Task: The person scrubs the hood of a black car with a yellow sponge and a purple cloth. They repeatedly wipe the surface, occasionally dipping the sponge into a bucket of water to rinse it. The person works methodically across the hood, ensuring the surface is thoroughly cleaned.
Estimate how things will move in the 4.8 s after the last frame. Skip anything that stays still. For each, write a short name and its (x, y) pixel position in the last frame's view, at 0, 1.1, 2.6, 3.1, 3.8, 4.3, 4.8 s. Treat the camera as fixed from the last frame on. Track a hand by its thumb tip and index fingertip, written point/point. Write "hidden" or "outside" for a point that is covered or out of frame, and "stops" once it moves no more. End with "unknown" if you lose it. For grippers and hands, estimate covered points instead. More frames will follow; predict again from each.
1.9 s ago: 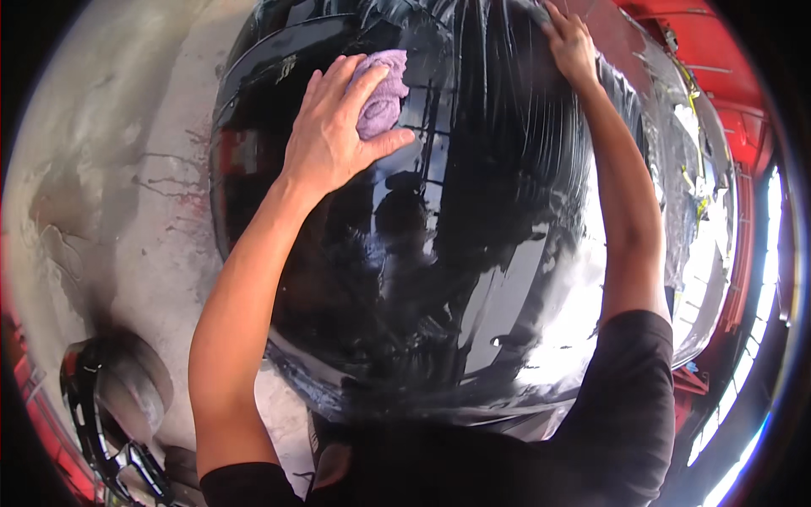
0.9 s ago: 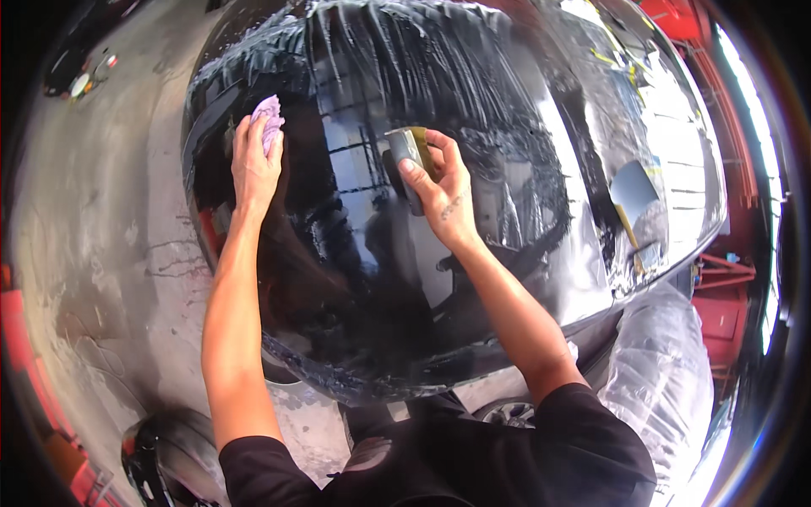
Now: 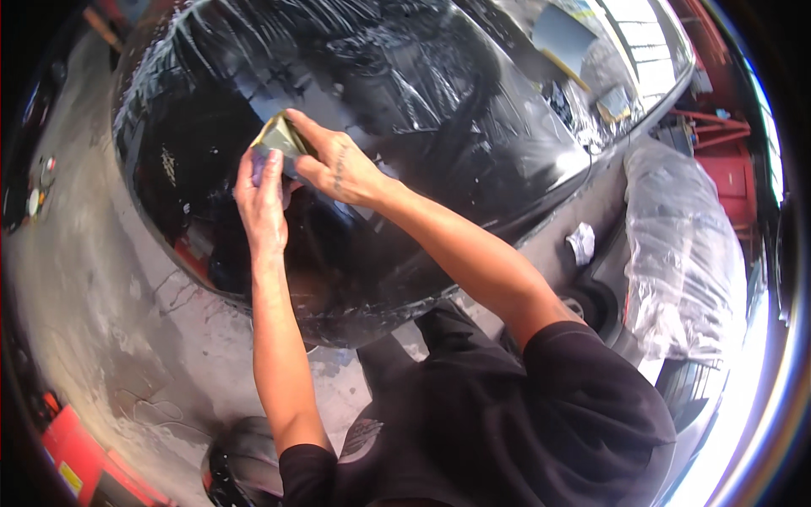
purple cloth: (260, 166) (209, 175) (217, 179) (216, 178) (219, 178) (216, 180) (224, 170)
grey-green sanding block: (284, 142) outside outside outside (219, 0) outside (199, 42)
yellow sandpaper sheet: (272, 131) (248, 159) (258, 157) (257, 158) (261, 158) (257, 160) (253, 148)
left hand: (272, 150)/(269, 137) (230, 180)/(210, 172) (242, 185)/(223, 175) (240, 184)/(220, 175) (246, 188)/(225, 175) (243, 191)/(221, 177) (248, 182)/(229, 169)
right hand: (298, 162)/(295, 115) outside outside outside (214, 2)/outside outside (201, 50)/(199, 39)

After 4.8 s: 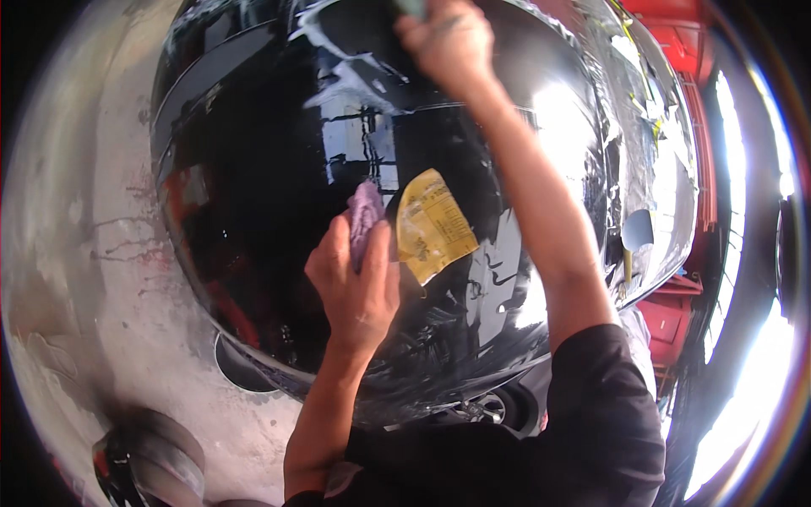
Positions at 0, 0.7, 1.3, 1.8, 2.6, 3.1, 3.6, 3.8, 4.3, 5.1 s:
purple cloth: (365, 215) (371, 223) (358, 217) (353, 225) (350, 225) (354, 235) (294, 224) (316, 223) (293, 287) (417, 337)
grey-green sanding block: (412, 8) (605, 148) (588, 162) (420, 108) (387, 57) (617, 167) (467, 166) (614, 221) (357, 179) (462, 299)
yellow sandpaper sheet: (433, 226) (438, 230) (427, 230) (419, 237) (415, 235) (414, 243) (355, 243) (375, 245) (296, 245) (446, 290)
left hand: (394, 255)/(381, 223) (399, 262)/(387, 227) (385, 256)/(374, 225) (379, 255)/(366, 227) (373, 264)/(361, 231) (373, 271)/(360, 242) (318, 277)/(298, 241) (337, 276)/(318, 242) (263, 265)/(256, 230) (428, 325)/(423, 288)
right hand: (406, 19)/(412, 3) (601, 140)/(610, 147) (578, 164)/(586, 158) (416, 139)/(438, 103) (383, 88)/(407, 64) (607, 179)/(618, 191) (463, 187)/(477, 159) (609, 218)/(618, 222) (357, 208)/(376, 158) (449, 324)/(481, 275)

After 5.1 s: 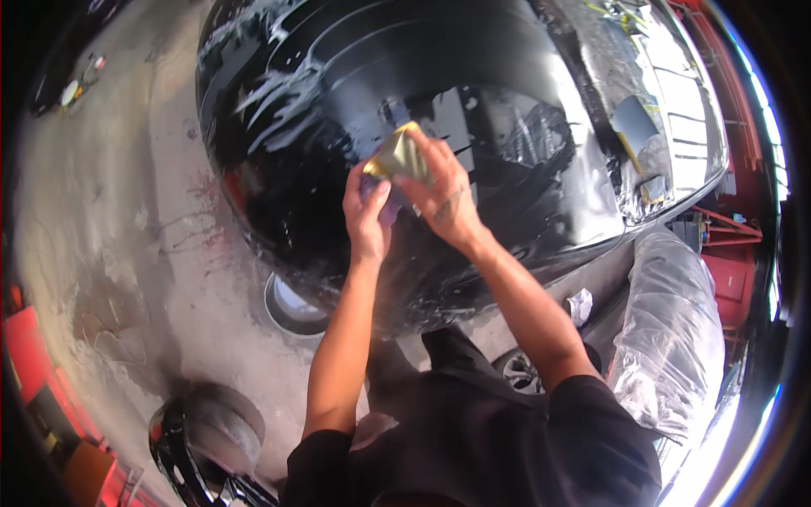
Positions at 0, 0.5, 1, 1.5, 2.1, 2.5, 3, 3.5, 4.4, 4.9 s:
purple cloth: (378, 196) (403, 203) (448, 151) (505, 20) (313, 74) (309, 73) (307, 78) (307, 78) (318, 69) (312, 73)
grey-green sanding block: (403, 157) (429, 181) (478, 145) (483, 81) (490, 90) (442, 1) outside outside outside outside
yellow sandpaper sheet: (388, 152) (442, 161) (488, 130) (486, 106) (484, 84) hidden hidden hidden hidden hidden
left hand: (379, 180)/(376, 159) (427, 200)/(400, 169) (476, 149)/(450, 123) (516, 25)/(506, 18) (325, 72)/(310, 59) (321, 75)/(304, 59) (321, 78)/(303, 61) (321, 83)/(304, 66) (330, 71)/(315, 53) (322, 76)/(305, 58)
right hand: (402, 182)/(410, 134) (437, 214)/(433, 168) (476, 176)/(486, 123) (478, 102)/(475, 70) (500, 105)/(486, 78) (455, 19)/outside (428, 9)/outside (428, 3)/outside outside outside

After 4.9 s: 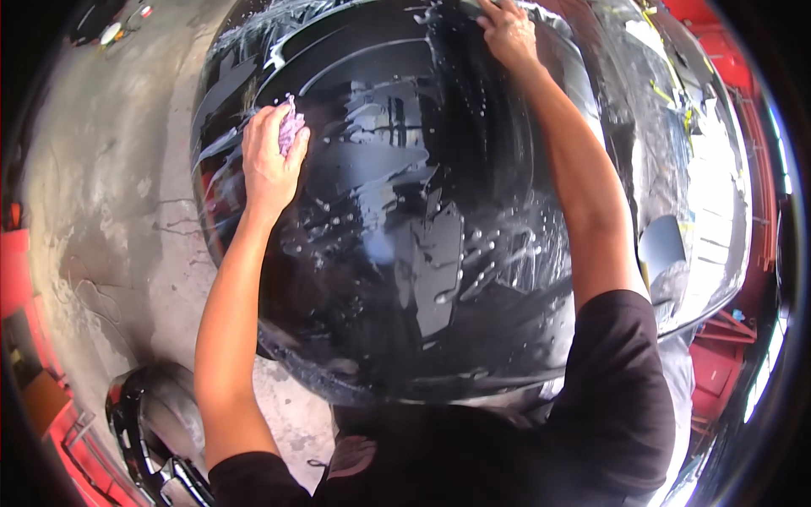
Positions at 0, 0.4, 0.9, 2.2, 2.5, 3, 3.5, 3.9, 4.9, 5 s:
purple cloth: (290, 128) (281, 135) (279, 137) (268, 142) (292, 125) (266, 129) (264, 150) (388, 285) (588, 337) (562, 350)
grey-green sanding block: (485, 6) (432, 48) (426, 37) (492, 137) (542, 33) (430, 220) (441, 377) (500, 408) (516, 454) (517, 455)
yellow sandpaper sheet: hidden hidden hidden hidden hidden (428, 211) (451, 366) (507, 399) (522, 449) (523, 449)
left hand: (302, 132)/(284, 108) (296, 140)/(277, 115) (298, 142)/(277, 119) (283, 144)/(264, 121) (306, 131)/(292, 106) (281, 128)/(269, 107) (283, 157)/(262, 127) (403, 306)/(400, 279) (571, 346)/(579, 337) (545, 357)/(555, 354)
right hand: (483, 27)/(476, 7) (457, 63)/(430, 36) (453, 58)/(427, 31) (502, 163)/(491, 128) (534, 30)/(533, 11) (424, 255)/(438, 215) (432, 399)/(450, 368) (491, 421)/(505, 401) (510, 459)/(524, 449) (511, 459)/(525, 450)

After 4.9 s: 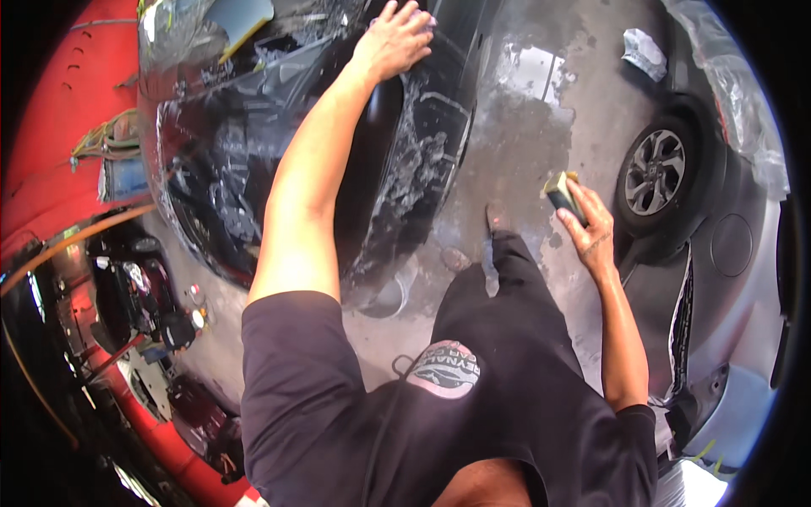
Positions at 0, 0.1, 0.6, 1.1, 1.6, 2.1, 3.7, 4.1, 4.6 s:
purple cloth: (426, 24) (425, 68) (364, 229) (342, 195) (304, 202) (273, 280) (274, 264) (284, 244) (306, 298)
grey-green sanding block: (564, 199) (563, 199) (549, 196) (587, 212) (479, 117) (322, 137) (275, 253) (277, 233) (380, 2)
yellow sandpaper sheet: (561, 185) (561, 185) (551, 179) hidden hidden hidden (269, 251) (274, 229) (302, 268)
left hand: (427, 52)/(426, 35) (424, 94)/(429, 78) (356, 252)/(369, 236) (348, 219)/(350, 199) (328, 204)/(308, 197) (280, 276)/(278, 274) (269, 264)/(279, 241) (276, 241)/(280, 221) (288, 279)/(293, 266)
right hand: (560, 213)/(569, 182) (561, 212)/(570, 181) (546, 207)/(554, 178) (583, 215)/(591, 194) (470, 118)/(467, 91) (314, 151)/(314, 125) (294, 261)/(270, 244) (275, 245)/(273, 220) (373, 12)/outside

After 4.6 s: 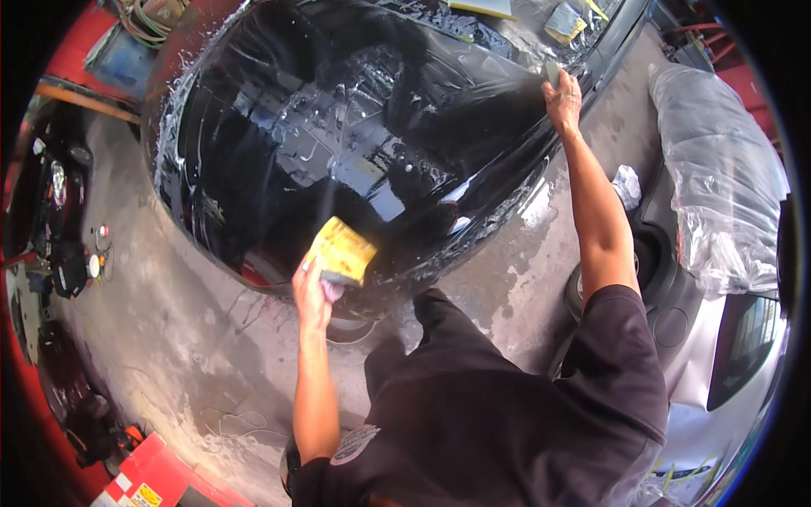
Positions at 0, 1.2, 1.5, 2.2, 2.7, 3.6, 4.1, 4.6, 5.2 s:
purple cloth: (331, 289) (256, 380) (262, 369) (271, 409) (264, 380) (263, 367) (278, 366) (299, 363) hidden
grey-green sanding block: (553, 75) (232, 263) (236, 285) (570, 77) (508, 121) (273, 273) (258, 311) (288, 341) (333, 324)
yellow sandpaper sheet: (342, 251) (263, 356) (268, 347) (271, 393) (265, 362) (265, 348) (262, 297) (295, 330) (333, 320)
left hand: (319, 257)/(324, 245) (249, 358)/(255, 350) (252, 348)/(259, 342) (258, 391)/(264, 391) (251, 361)/(256, 362) (251, 351)/(257, 348) (258, 320)/(267, 304) (286, 350)/(297, 337) (331, 325)/(334, 320)
right hand: (545, 77)/(558, 69) (242, 273)/(231, 257) (248, 294)/(234, 280) (565, 83)/(578, 69) (501, 131)/(514, 111) (284, 284)/(269, 268) (265, 326)/(253, 302) (295, 353)/(290, 334) (334, 333)/(337, 315)

